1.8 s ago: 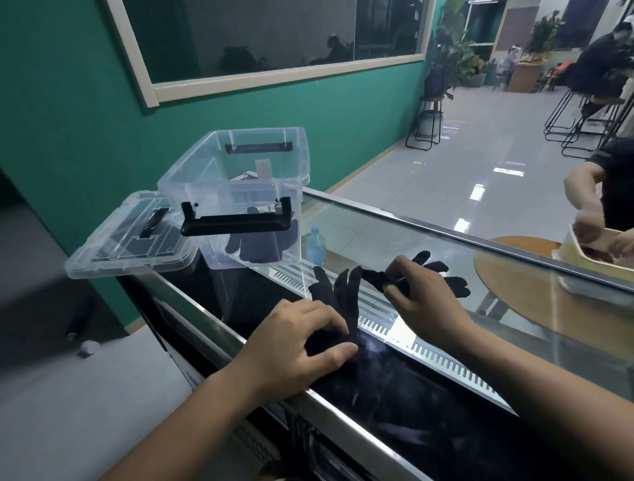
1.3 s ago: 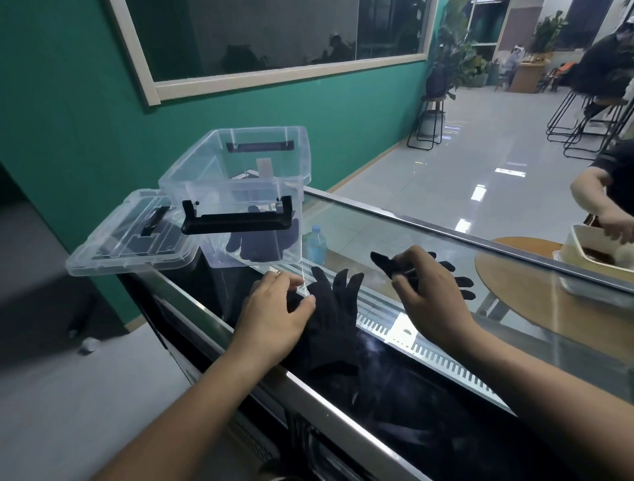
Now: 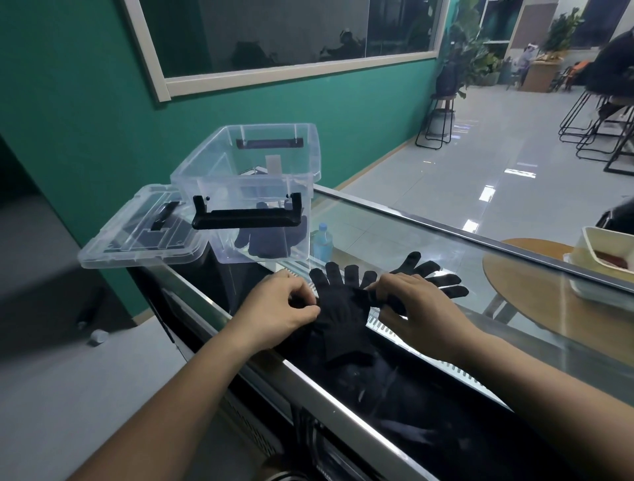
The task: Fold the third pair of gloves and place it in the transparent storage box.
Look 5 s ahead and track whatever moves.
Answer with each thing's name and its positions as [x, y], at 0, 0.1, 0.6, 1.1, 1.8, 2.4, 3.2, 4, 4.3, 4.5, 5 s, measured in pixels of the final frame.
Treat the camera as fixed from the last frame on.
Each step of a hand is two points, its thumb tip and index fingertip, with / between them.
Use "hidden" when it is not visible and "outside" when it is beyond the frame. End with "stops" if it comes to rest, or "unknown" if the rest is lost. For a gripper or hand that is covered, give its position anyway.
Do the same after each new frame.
black knit glove: [343, 313] [343, 313] [343, 314] [341, 314] [350, 307] [361, 290] [350, 296] [352, 300] [356, 304] [358, 304] [362, 310]
black knit glove: [414, 281] [414, 281] [415, 281] [414, 282] [373, 287] [369, 280] [351, 292] [354, 297] [358, 301] [360, 301] [364, 307]
left hand: [316, 308]/[312, 307] [315, 307]/[311, 308] [320, 293]/[312, 293] [321, 298]/[319, 294] [343, 275]/[357, 259] [367, 251]/[380, 227] [347, 314]/[354, 308] [364, 344]/[362, 339] [350, 333]/[360, 302] [351, 333]/[359, 293] [350, 329]/[361, 293]
right hand: [383, 309]/[390, 305] [382, 310]/[390, 306] [384, 309]/[388, 305] [383, 309]/[388, 306] [376, 290]/[378, 289] [409, 236]/[389, 286] [382, 224]/[347, 250] [374, 232]/[347, 256] [384, 231]/[352, 252] [385, 233]/[365, 245] [384, 263]/[384, 234]

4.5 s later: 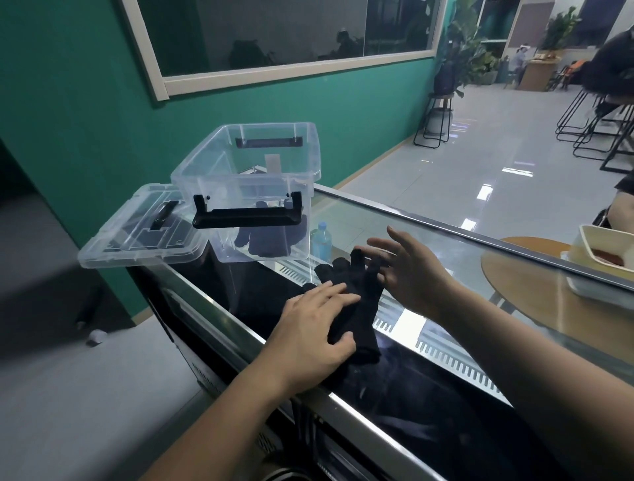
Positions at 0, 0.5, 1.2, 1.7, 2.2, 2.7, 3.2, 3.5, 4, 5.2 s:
black knit glove: [359, 303] [362, 308] [364, 310] [366, 311] [366, 314] [356, 311] [355, 305] [354, 299] [352, 299] [350, 307]
black knit glove: [361, 300] [364, 305] [367, 307] [369, 309] [368, 312] [358, 308] [357, 303] [356, 297] [354, 297] [352, 306]
left hand: [353, 331]/[360, 291] [351, 327]/[362, 291] [358, 326]/[369, 295] [358, 326]/[368, 295] [360, 327]/[368, 296] [369, 359]/[361, 327] [354, 332]/[354, 326] [352, 326]/[352, 315] [346, 312]/[332, 305] [331, 300]/[334, 294]
right hand: [385, 231]/[365, 244] [384, 261]/[384, 233] [363, 263]/[370, 263] [372, 257]/[370, 247] [359, 264]/[350, 261] [370, 318]/[360, 314] [361, 354]/[355, 327] [365, 321]/[365, 316] [365, 320]/[371, 300] [377, 308]/[368, 296]

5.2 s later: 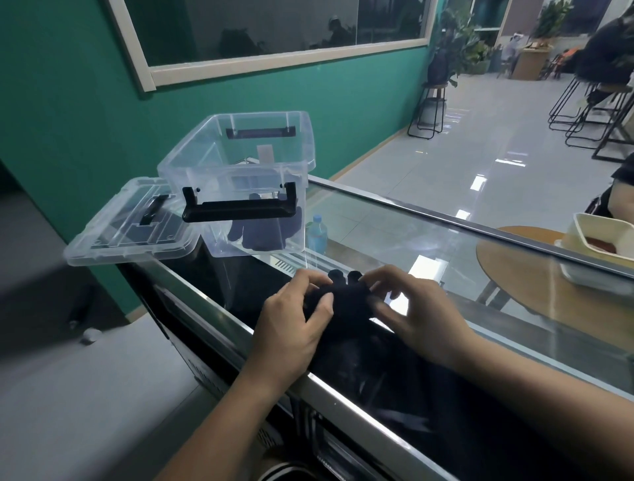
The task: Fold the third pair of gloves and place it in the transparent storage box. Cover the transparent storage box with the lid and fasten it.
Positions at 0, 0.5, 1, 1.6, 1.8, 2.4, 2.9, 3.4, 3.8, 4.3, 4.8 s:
black knit glove: [348, 300] [347, 300] [354, 300] [356, 288] [343, 270] [263, 123] [253, 213] [253, 213] [253, 213] hidden hidden
black knit glove: [350, 299] [349, 299] [356, 299] [358, 288] [345, 270] [265, 123] [255, 213] [255, 213] [255, 213] hidden hidden
clear plastic lid with black handle: [140, 219] [140, 219] [140, 219] [140, 219] [140, 219] [140, 219] [140, 219] [140, 219] [140, 219] [123, 213] [92, 210]
left hand: [328, 294]/[331, 287] [323, 286]/[315, 284] [350, 318]/[351, 291] [327, 296]/[342, 280] [315, 262]/[332, 243] [240, 108]/[253, 92] [244, 152]/[252, 152] [191, 145]/[202, 145] [125, 202]/[132, 200] [96, 246]/[89, 264] [78, 243]/[80, 249]
right hand: [375, 301]/[365, 289] [373, 293]/[372, 295] [370, 295]/[363, 295] [387, 298]/[376, 293] [385, 302]/[374, 295] [379, 302]/[372, 299] [378, 303]/[372, 300] [379, 303]/[370, 299] [335, 304]/[326, 304] [199, 273]/[196, 276] [161, 248]/[170, 264]

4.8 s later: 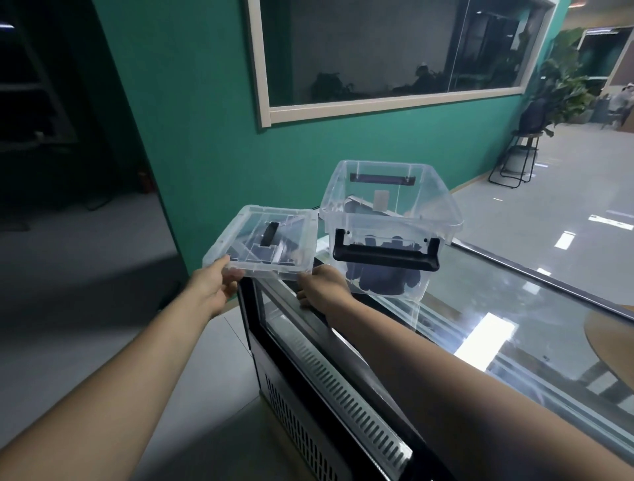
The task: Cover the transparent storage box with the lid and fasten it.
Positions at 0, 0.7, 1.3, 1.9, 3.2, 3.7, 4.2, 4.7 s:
clear plastic lid with black handle: [266, 239] [217, 192] [338, 153] [402, 168] [394, 186] [380, 192] stops
transparent storage box with black latches: [387, 227] [387, 227] [387, 227] [387, 227] [382, 237] [375, 245] [367, 250] [368, 250]
left hand: [230, 258]/[231, 263] [168, 207]/[174, 209] [293, 180]/[289, 199] [349, 190]/[316, 221] [279, 224]/[293, 256] [271, 226]/[281, 239] [264, 204]/[271, 213] [292, 203]/[285, 209]
right hand: [299, 276]/[299, 290] [259, 203]/[268, 221] [384, 174]/[393, 189] [443, 179]/[455, 194] [345, 231]/[341, 247] [294, 216]/[281, 250] [463, 228]/[428, 282] [484, 203]/[464, 242]

